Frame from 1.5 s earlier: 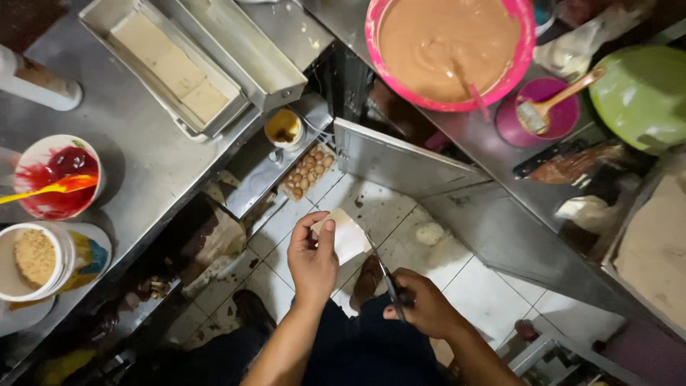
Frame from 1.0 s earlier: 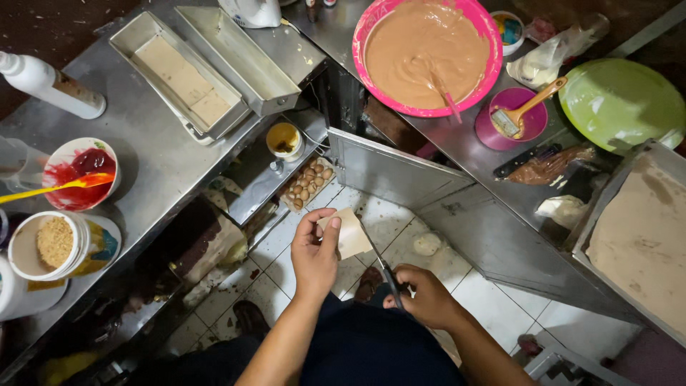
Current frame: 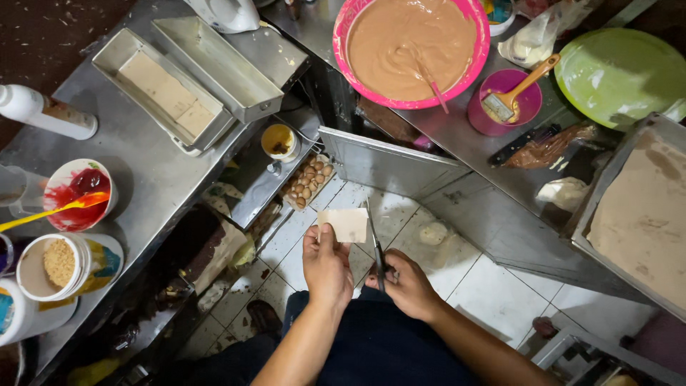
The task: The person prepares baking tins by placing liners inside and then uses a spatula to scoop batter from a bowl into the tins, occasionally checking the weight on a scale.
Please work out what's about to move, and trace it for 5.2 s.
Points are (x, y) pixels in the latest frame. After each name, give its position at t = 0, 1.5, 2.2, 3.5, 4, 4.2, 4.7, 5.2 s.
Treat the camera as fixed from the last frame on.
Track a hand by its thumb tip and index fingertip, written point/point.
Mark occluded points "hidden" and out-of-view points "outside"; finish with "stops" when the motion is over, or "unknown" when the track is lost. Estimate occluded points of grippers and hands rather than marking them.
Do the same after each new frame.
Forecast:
black-handled scissors: (378, 250) (303, 92) (298, 64) (240, 66) (191, 101) (197, 97) (253, 80) (323, 110)
small square of brown liner paper: (344, 225) (216, 86) hidden (150, 138) (131, 164) (118, 166) (115, 75) (154, 92)
rectangular metal loaf tin: (218, 66) (218, 66) (221, 62) (194, 62) (156, 87) stops
left hand: (323, 227)/(324, 234) (218, 101)/(219, 98) (258, 118)/(258, 119) (156, 145)/(152, 145) (119, 171)/(114, 173) (116, 178)/(112, 178) (137, 89)/(135, 88) (161, 97)/(163, 99)
right hand: (366, 280)/(371, 277) (290, 110)/(297, 110) (289, 86)/(301, 83) (264, 80)/(261, 76) (218, 114)/(210, 109) (216, 111)/(212, 106) (253, 100)/(265, 89) (323, 131)/(326, 124)

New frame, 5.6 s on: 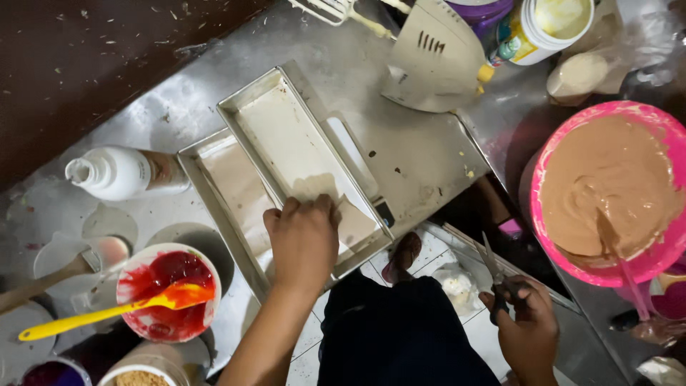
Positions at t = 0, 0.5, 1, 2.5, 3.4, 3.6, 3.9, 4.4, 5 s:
black-handled scissors: (498, 281) (491, 278) (531, 271) hidden (546, 256) (530, 247) (518, 240) (519, 240) (478, 222)
large brown liner paper sheet: hidden hidden hidden hidden (551, 130) (545, 139) (537, 139) (539, 156) (454, 158)
left hand: (333, 215)/(326, 219) (320, 212)/(320, 213) (352, 220)/(346, 209) outside (562, 111)/(558, 115) (555, 123)/(548, 131) (546, 124)/(541, 118) (552, 148)/(539, 135) (446, 165)/(450, 157)
right hand: (486, 299)/(499, 298) (487, 304)/(500, 303) (523, 284)/(545, 285) (632, 282)/(641, 272) (529, 297)/(536, 278) (510, 287)/(529, 275) (499, 281)/(512, 277) (499, 277)/(518, 282) (464, 263)/(476, 270)

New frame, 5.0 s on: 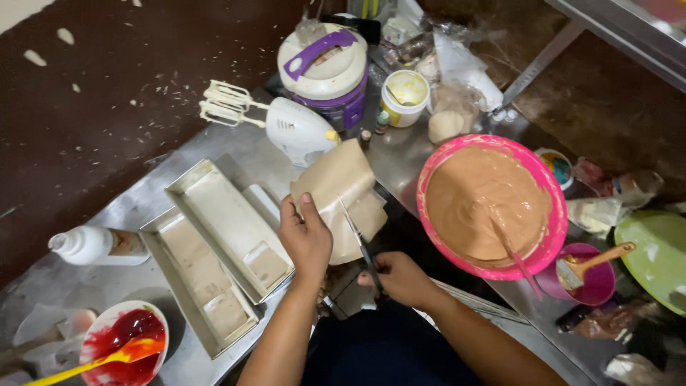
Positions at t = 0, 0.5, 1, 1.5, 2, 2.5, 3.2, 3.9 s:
black-handled scissors: (361, 242) (316, 234) (306, 222) (303, 208) (373, 210) (394, 238) (325, 234) (358, 248)
large brown liner paper sheet: (337, 199) (304, 194) (293, 190) (290, 212) (281, 174) (282, 181) stops
cut strip of brown liner paper: hidden hidden hidden (304, 167) (304, 167) (329, 213) (223, 222) (234, 229)
left hand: (302, 199)/(307, 194) (266, 203)/(273, 205) (268, 202)/(274, 212) (274, 205)/(280, 215) (262, 171)/(234, 153) (345, 234)/(346, 230) (204, 192)/(205, 183) (209, 196)/(222, 187)
right hand: (355, 276)/(371, 282) (313, 262)/(336, 270) (303, 238)/(325, 250) (296, 222)/(321, 234) (361, 228)/(374, 243) (379, 255)/(387, 255) (331, 263)/(350, 256) (359, 273)/(372, 271)

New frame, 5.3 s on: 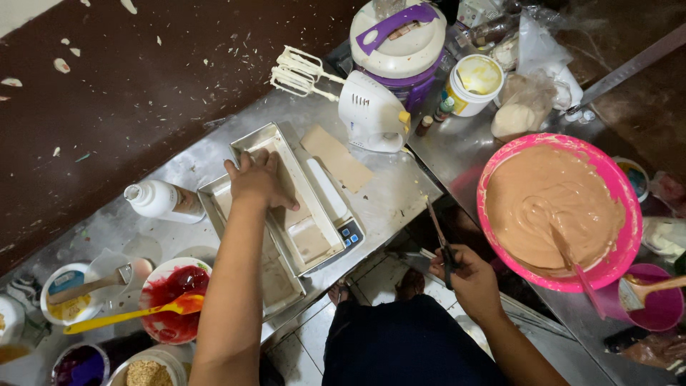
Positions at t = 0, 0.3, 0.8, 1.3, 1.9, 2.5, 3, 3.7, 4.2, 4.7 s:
black-handled scissors: (443, 244) (440, 245) (445, 243) (458, 179) (441, 167) (452, 163) stops
cut strip of brown liner paper: (285, 195) (286, 194) (271, 164) (272, 163) (268, 166) (275, 181) (275, 181) (275, 181) (275, 181) (284, 187)
rectangular metal loaf tin: (268, 263) (268, 263) (268, 263) (268, 263) (268, 263) (241, 236) (240, 237) (240, 237) (241, 240) (254, 240)
left hand: (295, 210)/(275, 152) (297, 210)/(275, 152) (306, 224)/(286, 176) (301, 223)/(285, 175) (302, 229)/(287, 185) (270, 227)/(255, 213) (264, 286)/(255, 274) (270, 280)/(264, 269) (250, 271)/(238, 259) (247, 294)/(245, 293)
right hand: (431, 270)/(438, 262) (429, 272)/(436, 267) (447, 267)/(450, 263) (442, 202)/(441, 212) (447, 161)/(444, 167) (333, 220)/(325, 219) (312, 222)/(317, 231) (306, 239)/(301, 229) (324, 208)/(329, 191) (339, 215)/(339, 213)

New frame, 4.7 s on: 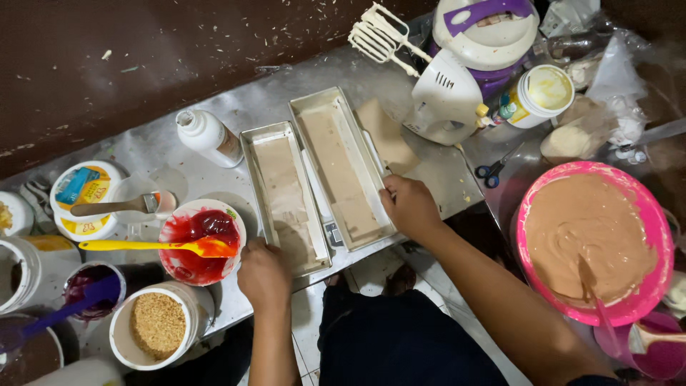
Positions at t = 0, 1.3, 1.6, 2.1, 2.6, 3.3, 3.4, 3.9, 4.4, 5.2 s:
small square of brown liner paper: (357, 218) (478, 276) (476, 267) (417, 222) (387, 182) stops
cut strip of brown liner paper: (332, 153) (438, 202) (432, 198) (346, 206) (320, 203) stops
rectangular metal loaf tin: (342, 168) (459, 229) (451, 216) (370, 205) (338, 193) stops
rectangular metal loaf tin: (285, 199) (335, 85) (331, 91) stops
pink bowl of batter: (595, 242) (595, 242) (595, 242) (595, 242) (595, 242) (595, 242) (595, 242) (595, 242) (595, 242) (566, 231)
pink-handled spatula: (596, 300) (596, 300) (596, 300) (596, 300) (596, 300) (596, 300) (596, 300) (597, 280) (639, 274) (617, 266)
white digital kitchen scale: (327, 214) (327, 214) (355, 193) (359, 227) stops
left hand: (268, 252)/(265, 250) (323, 109)/(326, 106) (375, 182)/(345, 133) (271, 211)/(268, 198) (278, 247)/(251, 234) (375, 271)/(374, 245) (380, 263)/(381, 245) (479, 302)/(480, 285) (519, 273)/(515, 254) (507, 231)/(502, 221)
right hand: (384, 194)/(383, 193) (514, 257)/(515, 245) (511, 241)/(509, 231) (427, 192)/(416, 178) (383, 156)/(379, 142) (508, 270)/(506, 261) (567, 283)/(562, 275) (611, 304)/(605, 306) (672, 321)/(667, 298) (645, 290)/(641, 283)

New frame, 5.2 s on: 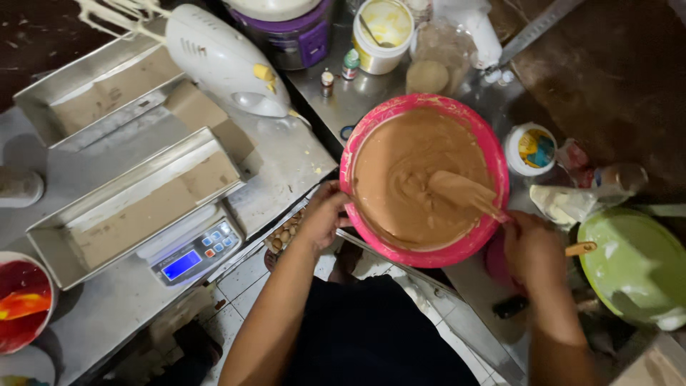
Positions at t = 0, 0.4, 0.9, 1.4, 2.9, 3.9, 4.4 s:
cut strip of brown liner paper: (133, 221) (133, 221) (133, 221) (133, 221) (130, 221) (290, 145) (372, 193)
rectangular metal loaf tin: (136, 207) (136, 207) (136, 207) (136, 207) (136, 211) (297, 141) (393, 192)
pink bowl of batter: (423, 180) (410, 176) stops
pink-handled spatula: (482, 203) (454, 194) (462, 183) (449, 181) (485, 188) (466, 210) (561, 222)
left hand: (353, 198)/(352, 187) (340, 189)/(336, 180) (309, 251)/(307, 233) (74, 307)/(51, 301) (73, 310)/(62, 265) (259, 166)/(216, 119) (325, 177)/(327, 155)
right hand: (507, 221)/(507, 214) (476, 212)/(477, 202) (490, 205)/(485, 197) (480, 204)/(479, 193) (505, 212)/(512, 211) (491, 230)/(490, 217) (603, 258)/(605, 245)

